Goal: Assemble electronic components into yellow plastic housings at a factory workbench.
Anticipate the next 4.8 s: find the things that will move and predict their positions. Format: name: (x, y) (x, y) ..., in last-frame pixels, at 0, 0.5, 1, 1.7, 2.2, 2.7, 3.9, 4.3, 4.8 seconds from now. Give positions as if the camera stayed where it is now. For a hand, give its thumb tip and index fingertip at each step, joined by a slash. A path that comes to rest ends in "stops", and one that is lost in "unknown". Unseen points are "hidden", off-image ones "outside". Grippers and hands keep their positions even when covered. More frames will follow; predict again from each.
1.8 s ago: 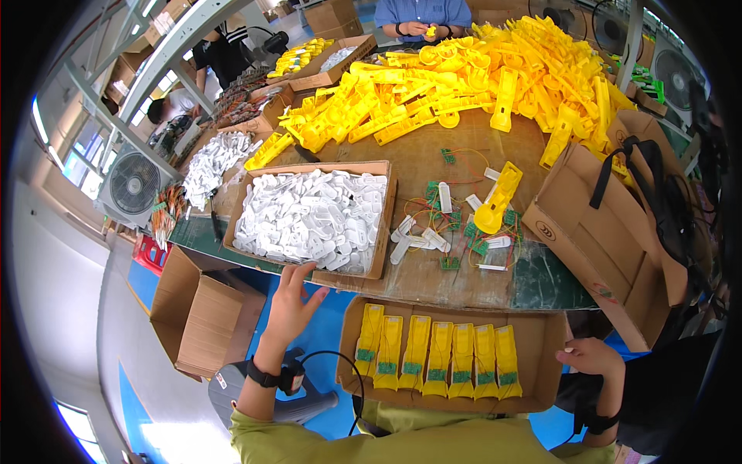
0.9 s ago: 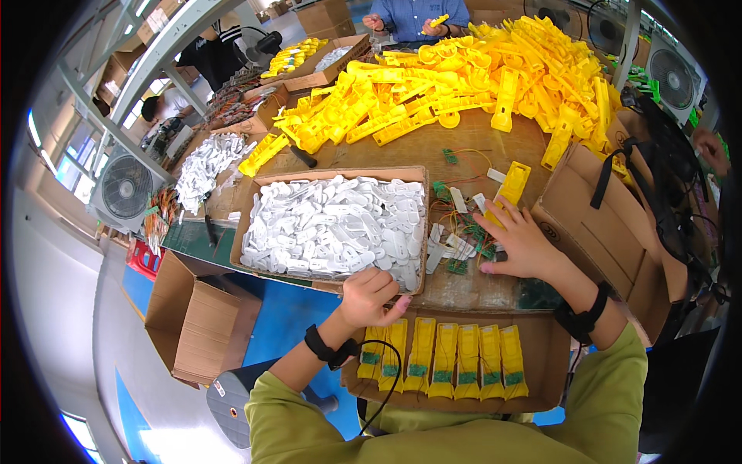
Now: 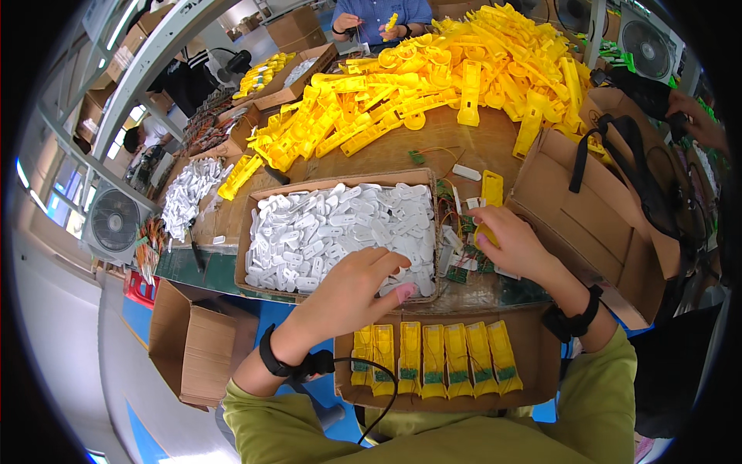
yellow plastic housing: (489, 206) (488, 207) (492, 197) (518, 156) (540, 172) (539, 170) (540, 177) (538, 169) (525, 171)
bunch of wired circuit boards and batteries: (452, 218) (452, 218) (469, 217) (414, 216) (362, 215) stops
bunch of wired circuit boards and batteries: (473, 262) (473, 262) (473, 262) (473, 262) (473, 262) (485, 248) (391, 194) stops
green circuit board with white battery: (443, 165) (443, 165) (443, 165) (443, 165) (473, 189) hidden hidden hidden hidden
green circuit board with white battery: hidden hidden hidden (509, 228) (509, 228) (509, 228) (503, 244) (455, 194) hidden
left hand: (407, 291)/(404, 267) (462, 255)/(471, 195) (457, 231)/(466, 203) (392, 202)/(394, 165) (462, 192)/(463, 177) (495, 275)/(510, 247) (490, 285)/(501, 263) (436, 196)/(434, 185) (469, 247)/(469, 231)
right hand: (482, 236)/(475, 213) (485, 261)/(483, 219) (481, 239)/(487, 207) (525, 181)/(521, 156) (551, 199)/(547, 175) (552, 192)/(547, 168) (557, 198)/(550, 181) (555, 189)/(548, 172) (545, 189)/(535, 173)

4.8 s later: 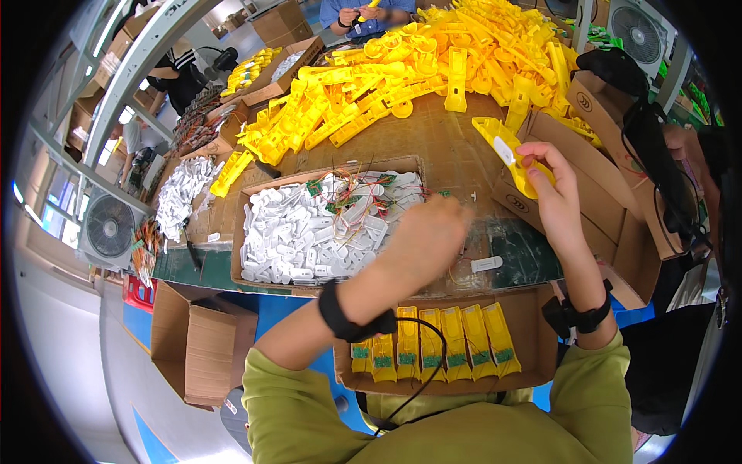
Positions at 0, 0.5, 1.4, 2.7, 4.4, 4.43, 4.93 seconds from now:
cardboard tray of assembled yellow housings: (444, 341) (444, 341) (444, 341) (444, 341) (441, 344) (442, 345) (459, 342)
cardboard box of white plastic parts: (330, 226) (330, 226) (361, 230) (395, 230) stops
yellow plastic housing: (510, 157) (495, 186) (483, 200) (358, 224) (555, 296) (555, 299) hidden
left hand: (457, 234)/(457, 218) (424, 232)/(424, 203) (260, 250)/(252, 239) (347, 232)/(372, 227) (355, 353)/(354, 333) (355, 354)/(354, 333) (354, 354)/(364, 359)
right hand: (532, 173)/(521, 158) (535, 203)/(516, 188) (531, 245)/(516, 223) (425, 149)/(418, 136) (545, 309)/(547, 288) (543, 311)/(546, 289) (551, 333)/(551, 303)

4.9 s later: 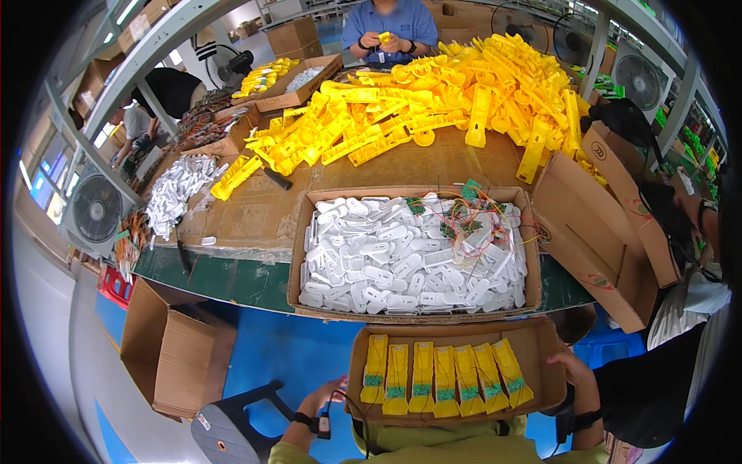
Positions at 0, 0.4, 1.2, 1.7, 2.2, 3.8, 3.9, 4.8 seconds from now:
cardboard tray of assembled yellow housings: (456, 374) (460, 394) (440, 367) (410, 368) (416, 373) stops
yellow plastic housing: hidden hidden hidden (525, 355) (478, 368) (521, 310) (518, 310) (508, 289)
left hand: (344, 381)/(353, 386) (379, 396)/(378, 399) (295, 360)/(294, 357) (353, 321)/(359, 299) (485, 248)/(492, 228) (345, 366)/(344, 347) (353, 348)/(352, 331) (399, 286)/(395, 252)
right hand: (550, 363)/(548, 336) (555, 369)/(554, 342) (539, 375)/(542, 339) (510, 359)/(518, 333) (472, 402)/(462, 353) (549, 266)/(493, 280) (546, 268)/(490, 283) (538, 251)/(484, 255)

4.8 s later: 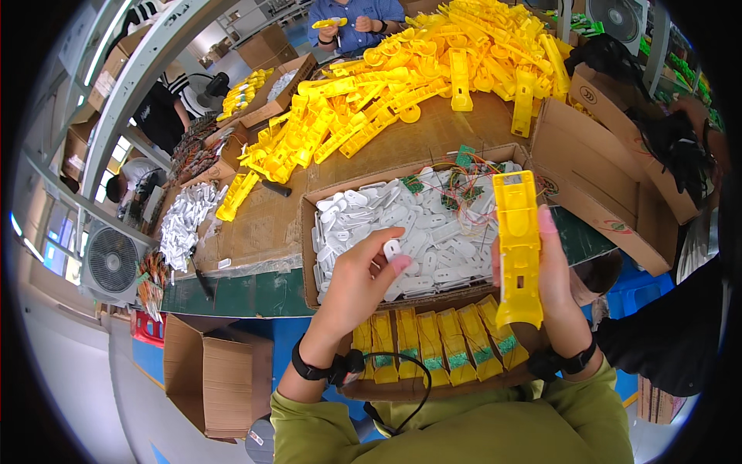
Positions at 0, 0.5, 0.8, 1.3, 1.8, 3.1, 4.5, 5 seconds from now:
yellow plastic housing: (518, 249) (394, 279) (386, 291) (397, 284) (366, 241) (417, 238) (424, 231) (426, 235)
green circuit board with wires and battery: (413, 183) (413, 183) (412, 179) (439, 142) (458, 113) (463, 322) (428, 283) (432, 298)
left hand: (408, 267)/(398, 234) (400, 286)/(392, 253) (386, 296)/(393, 276) (402, 293)/(414, 278) (389, 266)/(403, 244) (348, 228)/(466, 228) (362, 202)/(455, 218) (366, 217)/(449, 196)
right hand: (541, 205)/(487, 219) (415, 245)/(404, 261) (411, 176)/(407, 171) (449, 146)/(453, 138) (479, 122)/(491, 114) (471, 337)/(483, 336) (441, 287)/(458, 299) (441, 309)/(408, 265)

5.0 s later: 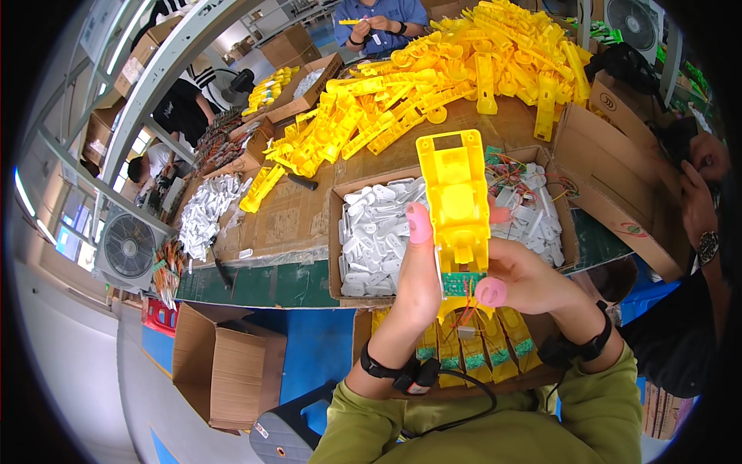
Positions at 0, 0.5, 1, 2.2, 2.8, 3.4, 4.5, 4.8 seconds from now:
yellow plastic housing: (459, 223) (476, 223) (508, 220) (520, 235) (520, 247) (524, 252) (509, 232) (508, 240)
green circuit board with wires and battery: (463, 284) (469, 276) (492, 273) (490, 301) (488, 310) (493, 307) (510, 297) (510, 305)
left hand: (406, 200)/(481, 188) (434, 212)/(439, 214) (474, 295)/(464, 277) (474, 323)/(466, 292) (465, 333)/(463, 310) (466, 330)/(464, 312) (501, 291)/(505, 249) (498, 302)/(500, 257)
right hand: (472, 294)/(439, 253) (482, 282)/(448, 248) (512, 282)/(476, 246) (504, 317)/(482, 252) (503, 330)/(484, 254) (505, 327)/(484, 252) (504, 312)/(493, 216) (508, 322)/(485, 238)

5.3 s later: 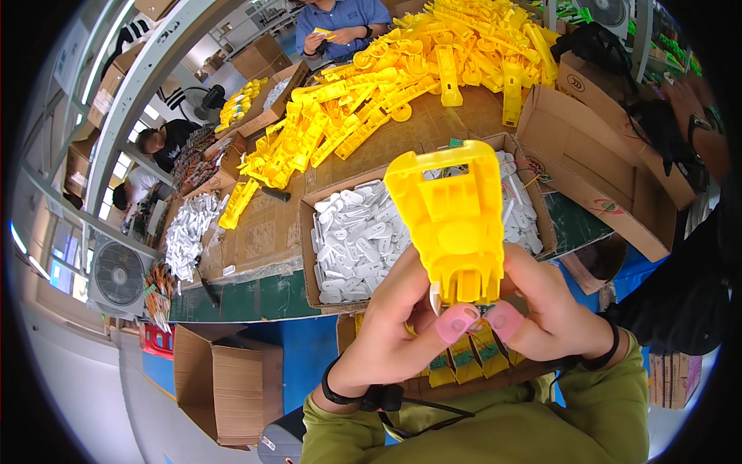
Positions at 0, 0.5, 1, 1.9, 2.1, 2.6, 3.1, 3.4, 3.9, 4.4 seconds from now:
yellow plastic housing: (457, 235) (458, 214) (481, 214) (492, 231) (490, 230) (506, 230) (565, 251) (576, 257) (527, 245) (506, 303)
green circuit board with wires and battery: (478, 313) (473, 280) (471, 280) (470, 295) (468, 296) hidden hidden hidden (490, 325) hidden
left hand: (467, 315)/(465, 251) (462, 281)/(459, 231) (450, 294)/(439, 272) (443, 312)/(441, 288) (438, 312)/(433, 286) (476, 343)/(450, 294) (505, 360)/(509, 356) (501, 362)/(514, 368) (478, 333)/(457, 275) (468, 326)/(453, 285)
right hand: (490, 319)/(467, 244) (482, 280)/(463, 224) (493, 293)/(470, 222) (490, 316)/(461, 244) (485, 321)/(457, 245) (522, 287)/(463, 231) (584, 261)/(526, 282) (560, 254)/(538, 291) (507, 329)/(485, 261) (493, 334)/(466, 252)

